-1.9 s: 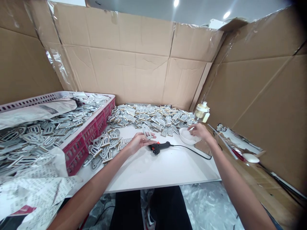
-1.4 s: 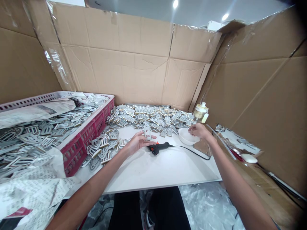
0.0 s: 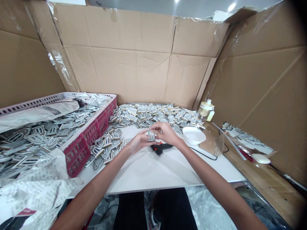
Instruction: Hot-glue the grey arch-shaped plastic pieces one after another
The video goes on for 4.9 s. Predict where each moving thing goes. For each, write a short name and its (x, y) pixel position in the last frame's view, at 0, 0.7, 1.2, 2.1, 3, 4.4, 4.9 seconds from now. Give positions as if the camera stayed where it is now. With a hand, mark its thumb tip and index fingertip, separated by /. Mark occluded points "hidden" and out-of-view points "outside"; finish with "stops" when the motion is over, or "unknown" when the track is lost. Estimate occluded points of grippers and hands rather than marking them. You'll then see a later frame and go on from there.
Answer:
black and orange hot glue gun: (161, 148) (161, 148) (159, 147) (162, 136) stops
grey arch-shaped plastic piece: (151, 135) (149, 133) (148, 133) (147, 135) (148, 135) (144, 131) (145, 131)
left hand: (150, 139)/(155, 130) (152, 132)/(153, 131) (151, 133)/(150, 132) (152, 133)/(151, 133) (153, 133)/(151, 133) (147, 131)/(145, 129) (149, 131)/(147, 129)
right hand: (153, 131)/(150, 133) (157, 135)/(156, 125) (168, 148)/(159, 142) (164, 141)/(165, 141) (164, 140)/(167, 141) (165, 142)/(166, 141) (165, 143)/(167, 143)

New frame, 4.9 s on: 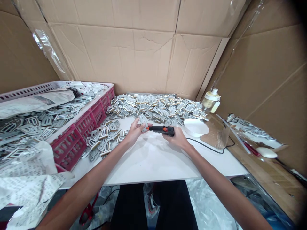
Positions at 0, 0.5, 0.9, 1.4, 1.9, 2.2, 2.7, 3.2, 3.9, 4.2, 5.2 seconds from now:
grey arch-shaped plastic piece: (143, 123) (143, 123) (144, 123) (145, 123) (146, 123) (141, 119) (141, 119) (143, 125) (150, 104) hidden hidden
left hand: (148, 123)/(146, 121) (148, 123)/(146, 121) (148, 124)/(145, 123) (149, 124)/(145, 123) (151, 125)/(147, 125) (145, 119)/(141, 118) (138, 116)/(141, 115) (140, 116)/(149, 119) (141, 118)/(145, 118) (141, 118)/(143, 118) (158, 143)/(160, 144)
right hand: (165, 135)/(167, 135) (165, 135)/(167, 136) (165, 135)/(167, 136) (164, 134)/(166, 135) (163, 136)/(161, 133) (162, 136)/(161, 134) (163, 136)/(161, 126) (146, 135)/(147, 122) (149, 109)/(151, 100) (154, 93)/(160, 88) (134, 134)/(128, 131)

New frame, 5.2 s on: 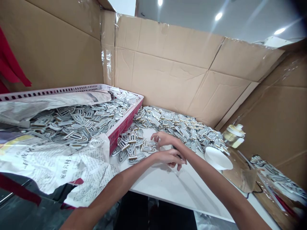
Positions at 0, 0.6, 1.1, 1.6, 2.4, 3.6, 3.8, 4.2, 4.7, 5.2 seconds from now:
grey arch-shaped plastic piece: (157, 139) (178, 141) (173, 145) (174, 145) (177, 147) (178, 153) (178, 153) (179, 153) (178, 151) (174, 146)
left hand: (187, 164)/(187, 166) (179, 148)/(180, 153) (175, 144)/(175, 143) (177, 146)/(172, 141) (178, 145)/(180, 143) (181, 146)/(185, 145) (182, 146)/(186, 146) (182, 148)/(186, 146) (181, 147)/(183, 143) (179, 146)/(177, 142)
right hand: (157, 146)/(153, 142) (178, 142)/(174, 141) (212, 152)/(202, 145) (215, 157)/(210, 155) (186, 146)/(184, 142) (180, 149)/(178, 146) (180, 148)/(178, 147) (180, 149)/(177, 146) (178, 151)/(178, 144) (194, 157)/(185, 149)

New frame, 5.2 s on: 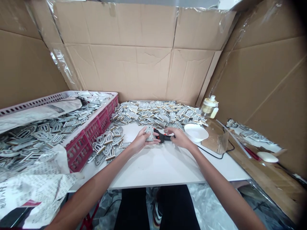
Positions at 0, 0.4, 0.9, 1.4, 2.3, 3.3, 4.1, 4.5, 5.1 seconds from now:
black and orange hot glue gun: (162, 137) (163, 139) (167, 137) (166, 137) (166, 136) (169, 134) (166, 137) (166, 136) (170, 132)
right hand: (173, 138)/(164, 132) (175, 142)/(166, 134) (171, 143)/(168, 140) (170, 143)/(170, 143) (170, 143)/(171, 143) (172, 140)/(170, 138) (171, 143)/(171, 142) (171, 142)/(173, 143) (173, 139)/(172, 135)

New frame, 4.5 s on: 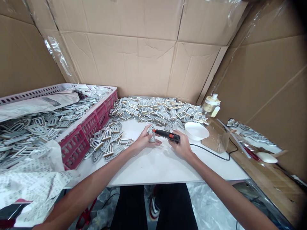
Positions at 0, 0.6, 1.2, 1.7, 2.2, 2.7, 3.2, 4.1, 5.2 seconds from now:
grey arch-shaped plastic piece: (152, 134) (153, 134) (143, 126) (147, 127) (148, 127) (148, 127) (149, 128) (142, 122) (145, 125)
left hand: (157, 132)/(154, 125) (157, 134)/(156, 126) (147, 125)/(145, 122) (152, 127)/(150, 121) (152, 128)/(151, 122) (153, 128)/(153, 124) (153, 128)/(153, 124) (146, 121)/(144, 116) (140, 118)/(149, 117)
right hand: (171, 140)/(173, 141) (173, 137)/(172, 133) (171, 137)/(171, 138) (168, 142)/(167, 142) (168, 142)/(169, 142) (168, 142)/(169, 141) (168, 143)/(169, 141) (168, 142)/(166, 137) (147, 130)/(146, 124)

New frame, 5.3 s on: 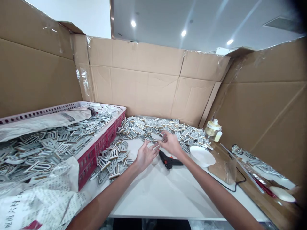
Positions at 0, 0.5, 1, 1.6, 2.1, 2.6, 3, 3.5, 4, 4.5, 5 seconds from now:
grey arch-shaped plastic piece: hidden hidden hidden (128, 144) (154, 133) (156, 150) (155, 149) (154, 149) (154, 149) (154, 150) (156, 150)
left hand: (147, 139)/(153, 139) (148, 140)/(153, 141) (145, 141)/(155, 143) (149, 144)/(155, 145) (149, 146)/(154, 147) (152, 146)/(155, 147) (153, 146)/(155, 146) (153, 145)/(154, 146) (153, 145)/(155, 146) (154, 146)/(156, 147) (157, 147)/(157, 143)
right hand: (160, 140)/(160, 133) (169, 112)/(171, 115) (122, 155)/(124, 147) (127, 150)/(126, 144) (157, 138)/(151, 134) (160, 153)/(160, 153) (199, 156)/(197, 154) (198, 155)/(194, 154) (201, 151)/(197, 151) (180, 141)/(180, 141) (166, 146)/(168, 147)

